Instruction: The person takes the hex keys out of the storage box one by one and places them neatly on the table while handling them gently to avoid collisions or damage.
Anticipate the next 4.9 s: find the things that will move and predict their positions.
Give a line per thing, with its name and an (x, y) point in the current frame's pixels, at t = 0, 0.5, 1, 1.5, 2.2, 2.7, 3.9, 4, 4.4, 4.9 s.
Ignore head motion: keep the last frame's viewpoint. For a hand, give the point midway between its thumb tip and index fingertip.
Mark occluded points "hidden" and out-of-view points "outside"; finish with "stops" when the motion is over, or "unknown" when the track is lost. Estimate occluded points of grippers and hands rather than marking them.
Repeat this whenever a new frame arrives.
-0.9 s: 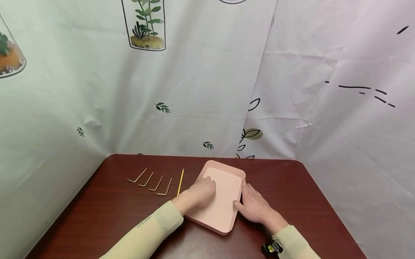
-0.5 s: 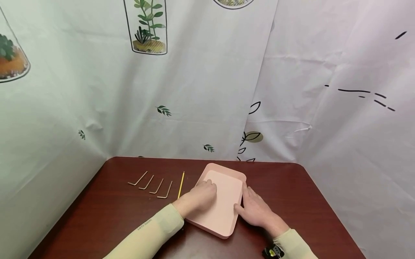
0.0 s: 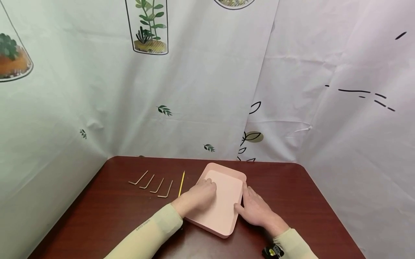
small metal hex key: hidden hidden hidden (197, 179) (186, 177) (176, 175) (155, 171) (153, 171) (149, 170) (146, 169)
left hand: (208, 195) (208, 191) (203, 186) (190, 186) (177, 185) (168, 183) (148, 177) (146, 176) (141, 176) (138, 175)

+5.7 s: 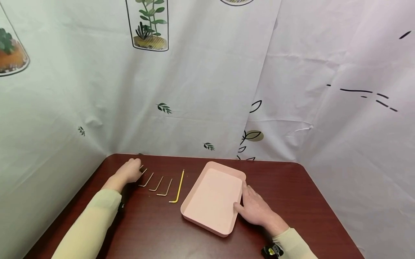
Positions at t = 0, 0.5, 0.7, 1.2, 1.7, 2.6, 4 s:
small metal hex key: (141, 167) (141, 168) (141, 168) (141, 168) (140, 167) hidden (135, 173)
left hand: (131, 173) (131, 173) (132, 173) (130, 172) (130, 172) (136, 170) (169, 176)

